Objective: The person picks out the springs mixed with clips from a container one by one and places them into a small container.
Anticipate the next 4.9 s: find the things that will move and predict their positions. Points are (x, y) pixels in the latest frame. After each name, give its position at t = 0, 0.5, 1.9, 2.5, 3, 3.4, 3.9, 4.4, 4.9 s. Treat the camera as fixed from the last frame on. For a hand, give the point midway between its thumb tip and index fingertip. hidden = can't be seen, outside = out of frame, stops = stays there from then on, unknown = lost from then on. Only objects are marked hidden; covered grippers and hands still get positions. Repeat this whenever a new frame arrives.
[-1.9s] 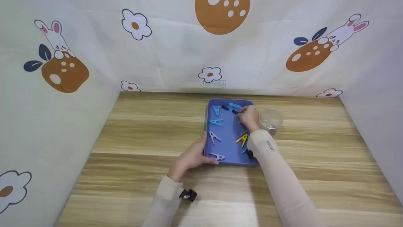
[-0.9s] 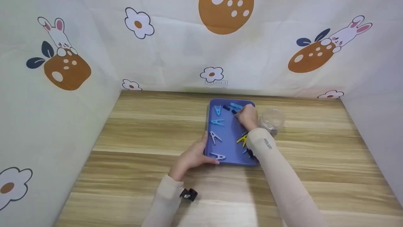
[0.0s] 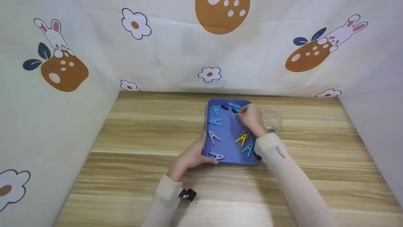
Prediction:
small black binder clip: (235, 111) (237, 113) (258, 115) (266, 116) (267, 117) (268, 119) hidden hidden hidden
right hand: (236, 116) (238, 118) (260, 121) (268, 122) (269, 123) (271, 125) (271, 125) (271, 123) (264, 119)

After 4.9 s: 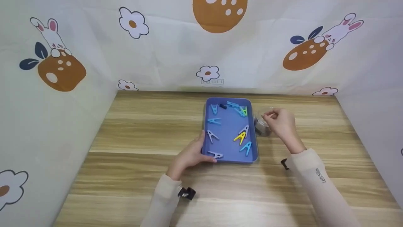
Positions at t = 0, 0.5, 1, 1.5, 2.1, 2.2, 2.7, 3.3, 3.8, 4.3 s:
right hand: (262, 118) (251, 113) (240, 110) (231, 109) (227, 109) (227, 109) (226, 109) stops

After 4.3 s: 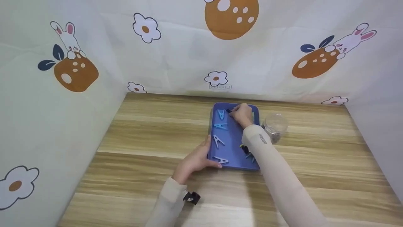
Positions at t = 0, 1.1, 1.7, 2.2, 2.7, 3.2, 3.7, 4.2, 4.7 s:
small black binder clip: (229, 111) (231, 113) (234, 118) (240, 119) (245, 119) (254, 119) (263, 120) (271, 121) (274, 123)
right hand: (230, 115) (232, 117) (235, 121) (241, 122) (247, 122) (256, 124) (264, 125) (272, 126) (274, 128)

